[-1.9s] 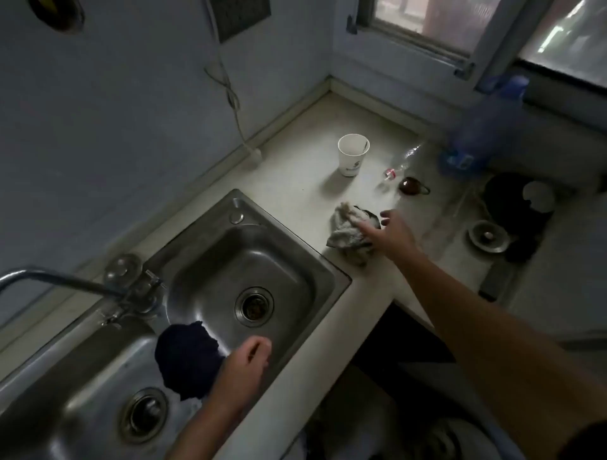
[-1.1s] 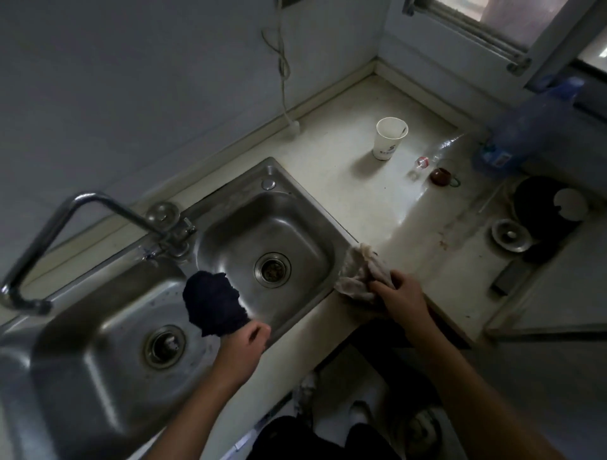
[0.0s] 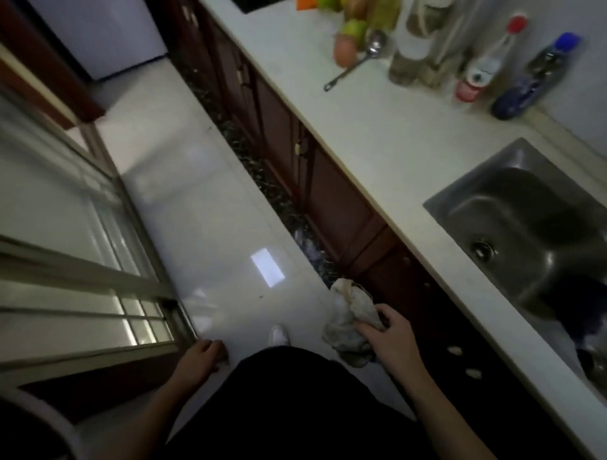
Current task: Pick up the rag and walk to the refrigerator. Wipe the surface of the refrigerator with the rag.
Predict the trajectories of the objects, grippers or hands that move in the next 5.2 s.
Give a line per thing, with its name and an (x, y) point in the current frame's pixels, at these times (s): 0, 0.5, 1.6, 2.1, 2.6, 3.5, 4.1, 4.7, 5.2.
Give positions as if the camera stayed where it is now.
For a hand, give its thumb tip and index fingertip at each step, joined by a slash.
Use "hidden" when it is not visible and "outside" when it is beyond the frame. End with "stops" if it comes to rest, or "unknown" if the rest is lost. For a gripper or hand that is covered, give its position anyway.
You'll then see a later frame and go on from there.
grey rag: (351, 321) (264, 203) (108, 20) outside outside outside outside outside outside
left hand: (219, 345)/(223, 360) (187, 274)/(189, 285) (96, 140)/(101, 142) (63, 90)/(68, 89) (26, 57)/(31, 57) outside outside outside outside
right hand: (355, 325)/(359, 323) (284, 222)/(285, 215) (140, 54)/(139, 48) outside outside outside outside outside outside

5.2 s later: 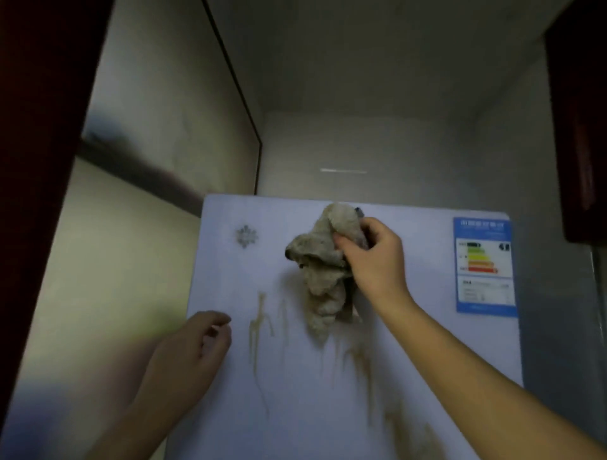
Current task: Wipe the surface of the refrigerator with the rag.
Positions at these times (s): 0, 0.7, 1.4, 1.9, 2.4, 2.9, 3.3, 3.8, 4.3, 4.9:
grey rag: (327, 266) (318, 279) (309, 286) (310, 307) (286, 294) (285, 288) (269, 254) (270, 299) (278, 302) (274, 339)
left hand: (226, 328)/(230, 323) (223, 318)/(225, 305) (226, 329)/(228, 313) (220, 345)/(216, 318) (215, 352)/(211, 323) (215, 352)/(212, 322) (215, 353)/(212, 322) (216, 357)/(212, 324) stops
right hand: (336, 236)/(341, 231) (322, 252)/(324, 227) (301, 272)/(309, 239) (306, 303)/(316, 264) (285, 294)/(287, 248) (286, 287)/(282, 244) (268, 252)/(260, 211) (272, 302)/(261, 260) (279, 306)/(272, 264) (274, 345)/(267, 302)

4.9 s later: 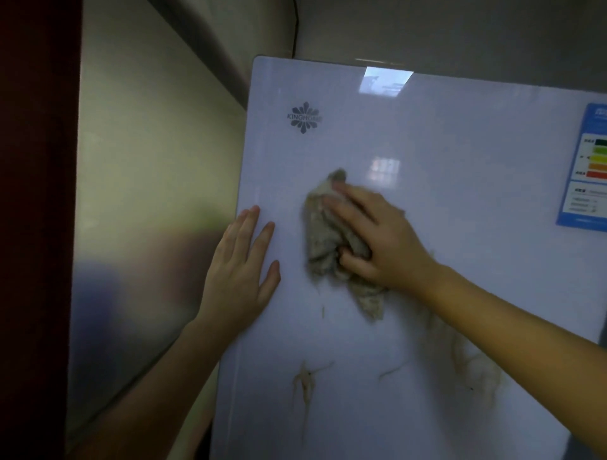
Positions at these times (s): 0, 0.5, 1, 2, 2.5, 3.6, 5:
grey rag: (337, 239) (352, 245) (397, 254) (406, 258) (412, 252) (398, 274) (354, 281)
left hand: (273, 257)/(266, 222) (274, 257)/(265, 221) (305, 249)/(301, 213) (301, 250)/(298, 213) (302, 251)/(299, 214) (288, 256)/(280, 220) (278, 288)/(271, 252)
right hand: (337, 245)/(330, 198) (355, 244)/(354, 200) (401, 248)/(416, 206) (404, 246)/(415, 218) (398, 242)/(426, 214) (385, 271)/(397, 238) (350, 281)/(353, 248)

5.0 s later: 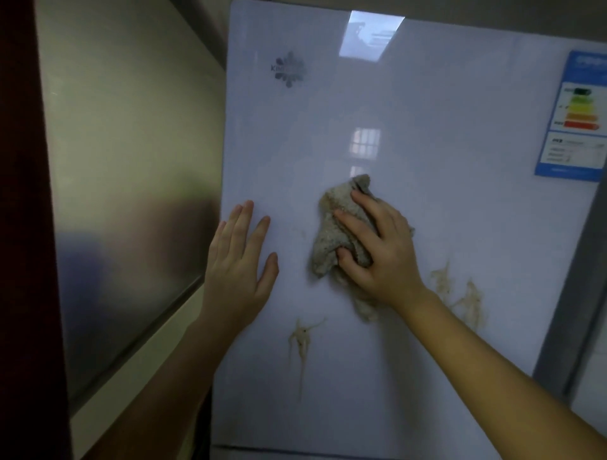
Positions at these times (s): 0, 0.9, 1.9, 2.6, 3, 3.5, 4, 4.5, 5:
grey rag: (345, 239) (439, 260) (336, 266) (317, 240) (344, 239) (410, 249) (439, 263) (484, 291) (529, 250)
left hand: (270, 250)/(261, 215) (323, 246)/(317, 209) (262, 267)/(255, 231) (263, 269)/(254, 232) (270, 266)/(260, 228) (314, 251)/(308, 213) (336, 252)/(327, 217) (352, 261)/(341, 226) (406, 251)/(397, 213)
right hand: (341, 240)/(343, 207) (430, 258)/(448, 224) (333, 275)/(332, 243) (314, 243)/(317, 208) (339, 237)/(349, 199) (409, 246)/(425, 211) (430, 256)/(448, 223) (478, 285)/(498, 253) (532, 241)/(544, 207)

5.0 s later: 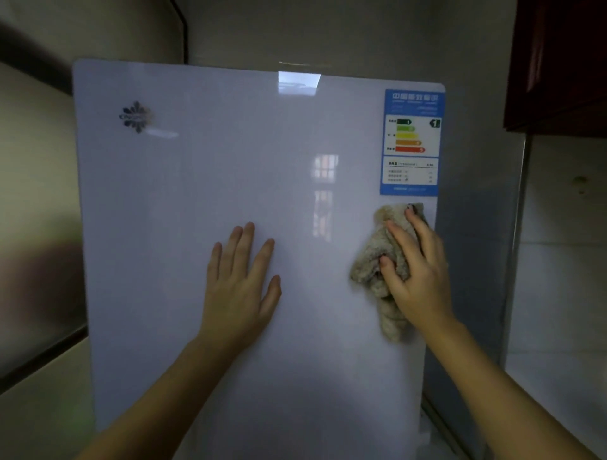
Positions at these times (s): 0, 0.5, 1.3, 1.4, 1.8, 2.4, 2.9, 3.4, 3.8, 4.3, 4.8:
grey rag: (384, 263) (398, 273) (373, 351) (373, 354) (307, 345) (237, 318) (213, 301) (207, 351) (202, 364) (199, 392) (198, 390)
left hand: (272, 275)/(263, 240) (270, 274)/(262, 239) (219, 317)/(207, 278) (201, 323)/(182, 283) (155, 342)/(142, 306) (144, 352)/(138, 315) (135, 350)/(129, 313) (140, 364)/(137, 328) (139, 371)/(137, 333) stops
right hand: (385, 254)/(392, 222) (395, 266)/(400, 234) (369, 348)/(377, 314) (368, 352)/(379, 316) (302, 352)/(305, 314) (237, 322)/(232, 286) (213, 304)/(210, 268) (209, 355)/(202, 322) (206, 370)/(198, 337) (201, 394)/(198, 358) (204, 385)/(207, 348)

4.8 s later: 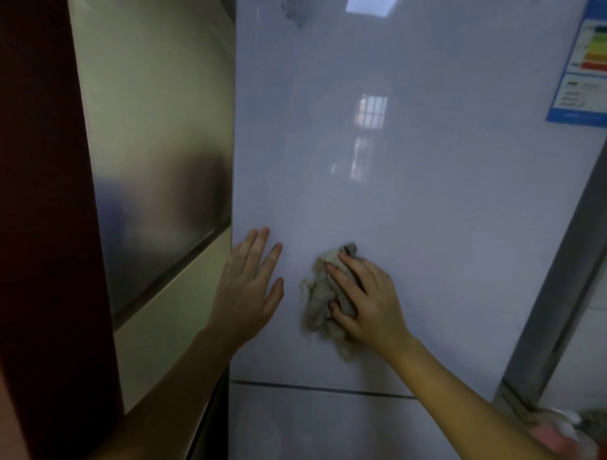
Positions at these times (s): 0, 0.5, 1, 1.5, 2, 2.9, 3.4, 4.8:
grey rag: (329, 296) (428, 255) (496, 262) (511, 261) (507, 299) (526, 267) (519, 170) (357, 222)
left hand: (278, 277)/(273, 242) (320, 250)/(315, 215) (377, 244)/(372, 210) (386, 249)/(382, 214) (389, 251)/(380, 215) (393, 251)/(381, 216) (370, 172)/(358, 135) (281, 240)/(274, 206)
right hand: (333, 293)/(336, 262) (432, 243)/(456, 212) (503, 249)/(528, 221) (519, 249)/(541, 218) (510, 287)/(522, 258) (526, 246)/(547, 219) (517, 145)/(538, 110) (346, 224)/(361, 188)

